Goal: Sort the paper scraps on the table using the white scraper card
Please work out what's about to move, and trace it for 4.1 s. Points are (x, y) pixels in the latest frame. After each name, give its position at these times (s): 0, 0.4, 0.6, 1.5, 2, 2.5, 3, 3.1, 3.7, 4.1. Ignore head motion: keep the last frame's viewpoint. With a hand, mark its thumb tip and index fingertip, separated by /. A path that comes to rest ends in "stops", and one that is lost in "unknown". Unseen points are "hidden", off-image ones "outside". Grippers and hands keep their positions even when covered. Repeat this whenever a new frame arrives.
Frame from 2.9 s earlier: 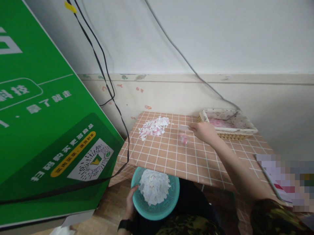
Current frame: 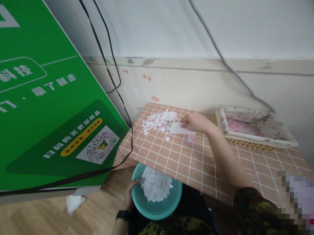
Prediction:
white scraper card: (181, 129) (180, 132) (180, 133) (178, 130) (179, 133) (179, 145) (168, 137) (168, 139) (168, 145) (169, 153)
teal plastic basket with white scraps: hidden (156, 190) (157, 190) (157, 189) (157, 190) (155, 189) (155, 191) (155, 191) (155, 195) (154, 196)
small white paper scrap: (168, 138) (168, 138) (168, 138) (168, 138) (168, 138) (168, 138) (168, 138) (166, 139) (162, 154) (163, 156)
right hand: (185, 125)/(183, 127) (183, 128)/(180, 129) (183, 129)/(180, 129) (181, 127)/(179, 128) (181, 130)/(180, 131) (181, 141)/(182, 143) (172, 140)/(170, 133) (171, 142)/(168, 135) (175, 150)/(171, 140) (176, 157)/(172, 147)

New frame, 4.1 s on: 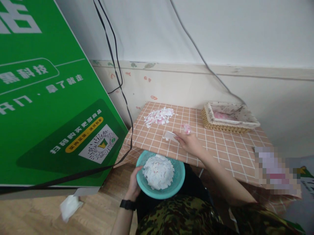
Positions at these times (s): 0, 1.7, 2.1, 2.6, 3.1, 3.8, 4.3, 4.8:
white scraper card: (171, 136) (172, 140) (180, 142) (175, 142) (175, 142) (166, 142) (169, 137) (175, 146)
small white paper scrap: (167, 139) (164, 137) (159, 138) stops
right hand: (177, 138)/(173, 133) (183, 147)/(176, 142) (184, 137)/(182, 133) (178, 136)/(176, 134) (178, 135)/(176, 134) (176, 148)/(169, 142) (177, 139)/(173, 136) (168, 131)/(166, 132)

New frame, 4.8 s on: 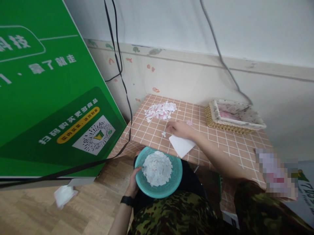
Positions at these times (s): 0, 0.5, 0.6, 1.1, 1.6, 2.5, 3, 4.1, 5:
white scraper card: (182, 145) (182, 145) (178, 143) (179, 142) (170, 130) (178, 134) (172, 135) (170, 124) (170, 125)
right hand: (171, 127)/(168, 128) (167, 130)/(167, 131) (169, 127)/(169, 127) (173, 132)/(176, 131) (171, 127)/(170, 127) (181, 135)/(180, 136) (174, 136)/(173, 136) (173, 125)/(172, 125) (173, 123)/(171, 121)

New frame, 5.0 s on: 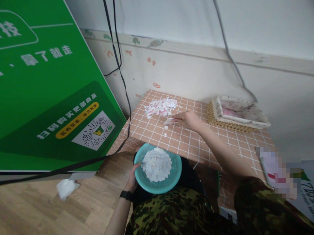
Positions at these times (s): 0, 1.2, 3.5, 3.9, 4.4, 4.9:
white scraper card: (171, 121) (166, 144) hidden (175, 114) (178, 113) (183, 119)
right hand: (174, 120)/(172, 118) (171, 150)/(165, 145) unknown

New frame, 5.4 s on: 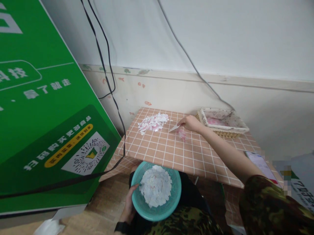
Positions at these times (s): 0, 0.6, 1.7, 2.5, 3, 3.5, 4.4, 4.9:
white scraper card: (174, 128) (174, 120) (170, 121) (170, 122) (167, 121) (172, 121) (176, 128) (165, 141)
right hand: (182, 124)/(178, 125) (181, 118)/(179, 119) (177, 119)/(175, 120) (177, 119)/(175, 120) (173, 118)/(172, 120) (177, 118)/(174, 120) (185, 124)/(180, 126) (170, 140)/(167, 137)

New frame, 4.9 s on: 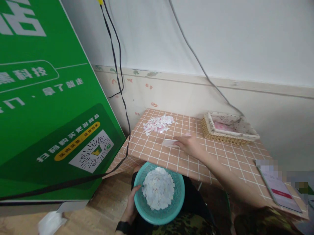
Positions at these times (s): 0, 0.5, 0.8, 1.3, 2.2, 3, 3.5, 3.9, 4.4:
white scraper card: (170, 143) (172, 128) (169, 129) (171, 134) (176, 135) (176, 133) (172, 136) (175, 137) (176, 136)
left hand: (142, 186)/(145, 183) (143, 187)/(147, 185) (143, 188)/(148, 186) (144, 188)/(147, 187) (140, 193)/(142, 193) (143, 193)/(146, 192) (141, 194)/(144, 194) stops
right hand: (176, 143)/(173, 140) (176, 129)/(176, 130) (174, 129)/(173, 129) (174, 133)/(174, 132) (179, 135)/(178, 132) stops

